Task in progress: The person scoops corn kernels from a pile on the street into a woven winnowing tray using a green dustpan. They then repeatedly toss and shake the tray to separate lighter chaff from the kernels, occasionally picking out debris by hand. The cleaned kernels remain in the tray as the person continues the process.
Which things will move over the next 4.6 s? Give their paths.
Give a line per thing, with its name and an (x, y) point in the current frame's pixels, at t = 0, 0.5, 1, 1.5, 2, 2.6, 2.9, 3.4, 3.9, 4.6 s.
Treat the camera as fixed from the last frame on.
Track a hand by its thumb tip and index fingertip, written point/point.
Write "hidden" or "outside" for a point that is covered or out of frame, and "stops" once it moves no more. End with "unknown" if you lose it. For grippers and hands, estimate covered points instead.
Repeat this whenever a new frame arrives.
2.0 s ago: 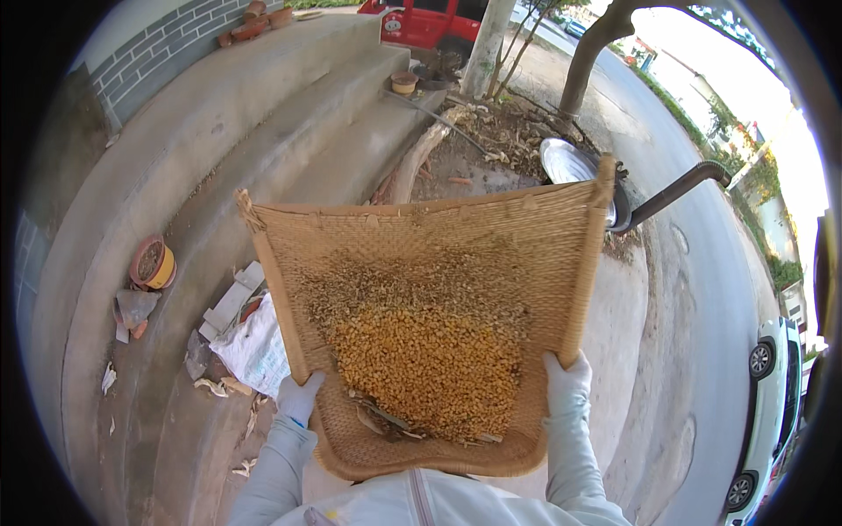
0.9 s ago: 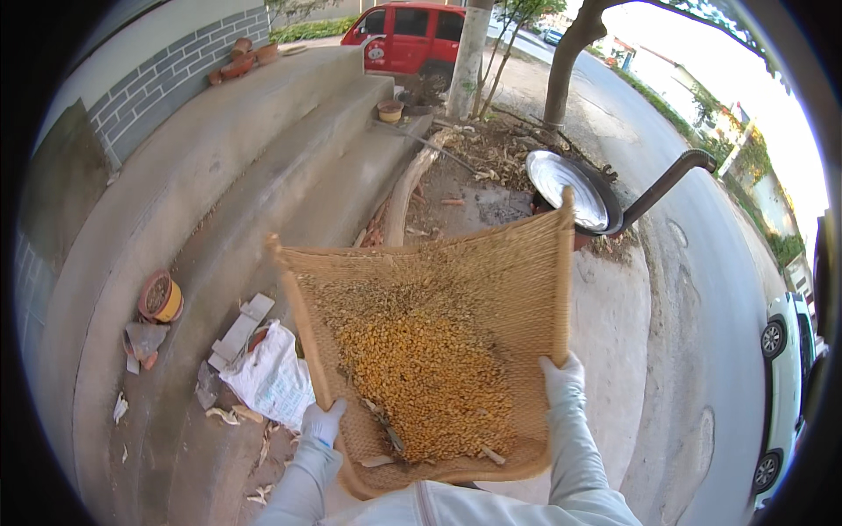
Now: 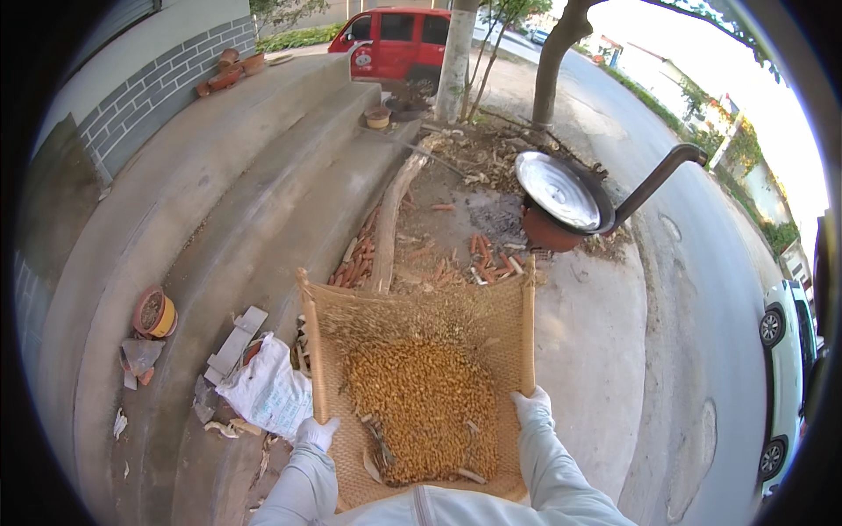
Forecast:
woven winnowing tray with corn kernels: (421, 388) (426, 375) (425, 357) (436, 347) (411, 368) (419, 377) (424, 374) (421, 360) (420, 361) (421, 350)
left hand: (335, 419)/(317, 419) (340, 402)/(322, 409) (329, 394)/(316, 398) (337, 407)/(326, 411) (329, 418)/(319, 421) (338, 417)/(323, 423) (341, 402)/(328, 406) (322, 390)/(308, 391) (329, 409)/(310, 407) (318, 405)/(306, 400)
right hand: (514, 387)/(522, 382) (514, 382)/(519, 377) (516, 375)/(521, 371) (540, 349)/(543, 345) (507, 368)/(516, 362) (521, 368)/(527, 366) (517, 367)/(520, 363) (519, 366)/(523, 361) (530, 369)/(534, 362) (531, 363)/(536, 357)

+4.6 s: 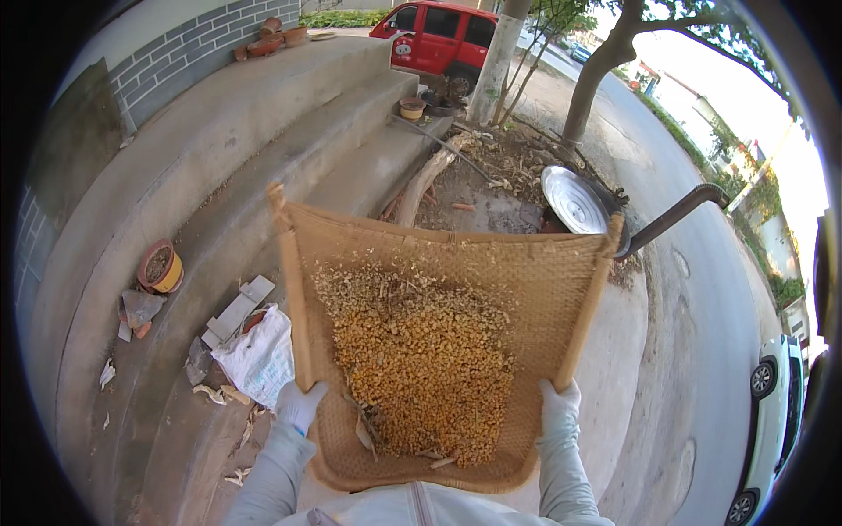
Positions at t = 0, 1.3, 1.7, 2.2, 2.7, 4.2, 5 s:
woven winnowing tray with corn kernels: (434, 345) (454, 389) (448, 403) stops
left hand: (319, 384)/(307, 377) (368, 408)/(344, 411) (366, 407)/(348, 407) (356, 396)/(343, 396) (397, 436)/(390, 405) (430, 467)/(434, 455) (407, 423)/(412, 411)
right hand: (540, 374)/(545, 369) (537, 387)/(540, 384) (529, 405)/(531, 400) (524, 417)/(531, 415) (525, 427)/(532, 431) stops

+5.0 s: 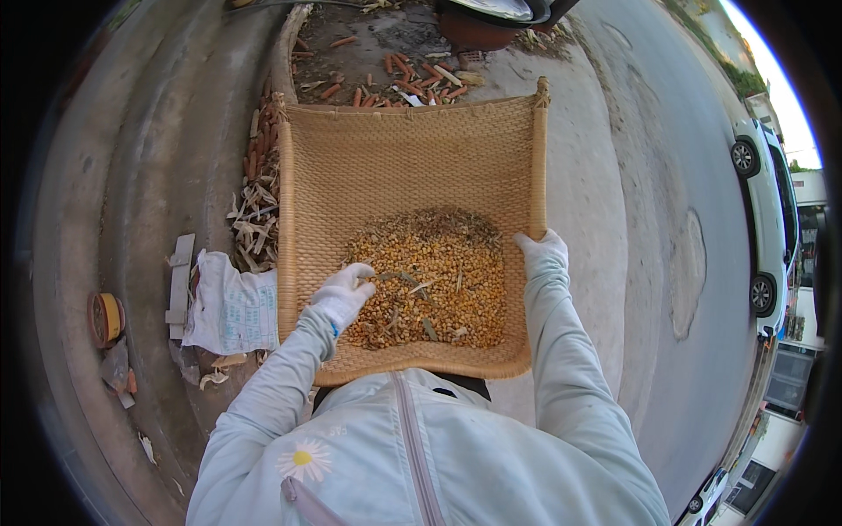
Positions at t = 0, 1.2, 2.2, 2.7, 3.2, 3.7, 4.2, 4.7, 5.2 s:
woven winnowing tray with corn kernels: (410, 237) (409, 241) (408, 244) (408, 243) (406, 247) (410, 240) (410, 227) (398, 229) (386, 187)
left hand: (370, 290)/(370, 270) (369, 328)/(368, 323) (411, 324)/(393, 311) (425, 333)/(427, 332) (278, 269)/(275, 258) (375, 339)/(373, 320) (349, 309)/(351, 303) (305, 277)/(305, 271) (276, 289)/(267, 284)
right hand: (518, 235)/(528, 236) (518, 233)/(527, 233) (517, 232)/(523, 231) (515, 231)/(523, 231) (513, 230)/(522, 229) (513, 236)/(527, 234) (508, 232)/(521, 233) (509, 231)/(520, 227) (526, 179)/(537, 175)

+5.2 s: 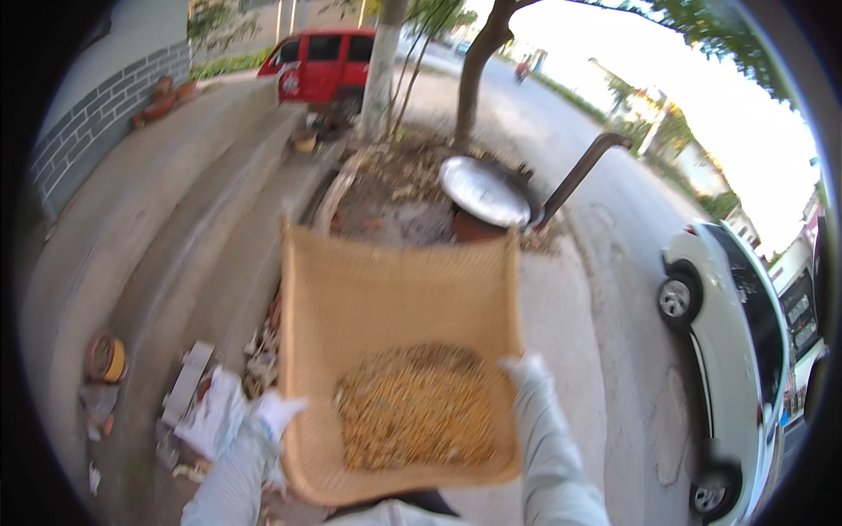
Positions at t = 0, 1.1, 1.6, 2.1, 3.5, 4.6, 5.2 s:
woven winnowing tray with corn kernels: (401, 358) (427, 351) (427, 354) (431, 354) (423, 359) (420, 362) (422, 372)
left hand: (303, 406)/(293, 402) (423, 414)/(406, 402) (413, 393)/(412, 380) (443, 357)/(445, 336) (414, 383)/(422, 361) (418, 382)/(416, 374) (356, 361)/(352, 340)
right hand: (501, 361)/(511, 359) (514, 280)/(527, 274) (517, 284)/(529, 279) (505, 279)/(517, 272) (490, 281)/(501, 270) (496, 287)/(508, 278) (495, 290)/(508, 281)

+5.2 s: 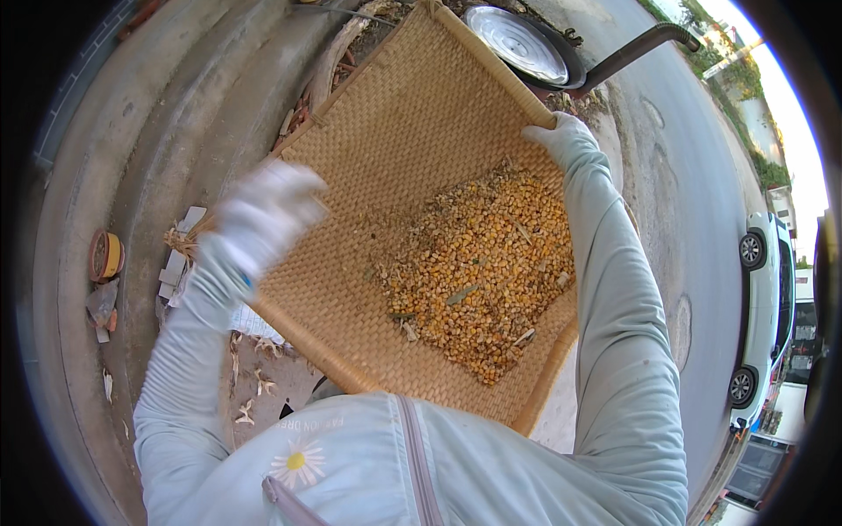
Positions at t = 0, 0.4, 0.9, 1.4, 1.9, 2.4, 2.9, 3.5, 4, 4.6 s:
woven winnowing tray with corn kernels: (414, 224) (415, 221) (413, 219) (417, 224) (407, 222) (407, 226) (408, 225) (405, 217) (420, 224) (399, 162)
left hand: (315, 214)/(312, 185) (402, 337)/(394, 329) (528, 270)/(521, 266) (281, 83)/(269, 53) (526, 305)/(536, 297) (497, 310)/(493, 307) (441, 308)/(432, 313) (404, 254)/(404, 193) (304, 293)/(277, 269) (290, 196)/(271, 216)
right hand: (522, 134)/(541, 127) (522, 133)/(537, 126) (516, 131)/(535, 123) (520, 131)/(538, 126) (509, 125)/(529, 119) (509, 128)/(532, 124) (509, 126)/(530, 120) (515, 132)/(530, 126) (531, 152)/(544, 150) (524, 153)/(537, 158)

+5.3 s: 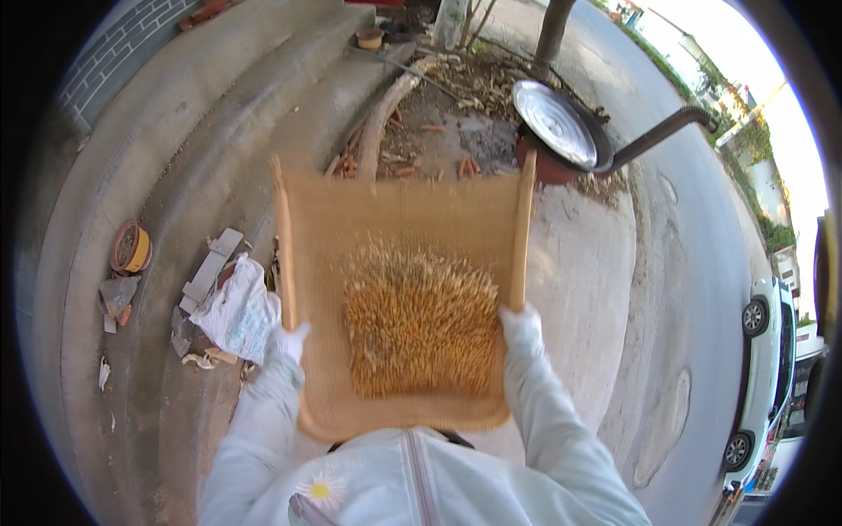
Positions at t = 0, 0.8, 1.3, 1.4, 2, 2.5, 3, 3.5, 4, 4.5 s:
woven winnowing tray with corn kernels: (405, 300) (402, 310) (396, 317) (402, 302) (389, 298) (389, 317) (391, 317) (391, 294) (390, 275) (393, 280)
left hand: (303, 324)/(287, 325) (314, 336)/(296, 338) (308, 344)/(292, 344) (305, 331)/(288, 330) (294, 332)/(277, 333) (305, 344)/(289, 346) (302, 340)/(287, 344) (296, 319)/(279, 325) (302, 333)/(289, 333) (293, 331)/(285, 330)
right hand: (500, 305)/(508, 304) (500, 328)/(508, 330) (491, 331)/(499, 332) (501, 318)/(509, 321) (491, 315)/(496, 316) (485, 334)/(493, 338) (484, 332)/(491, 333) (485, 310)/(491, 310) (494, 288)/(498, 288) (516, 307)/(520, 305)

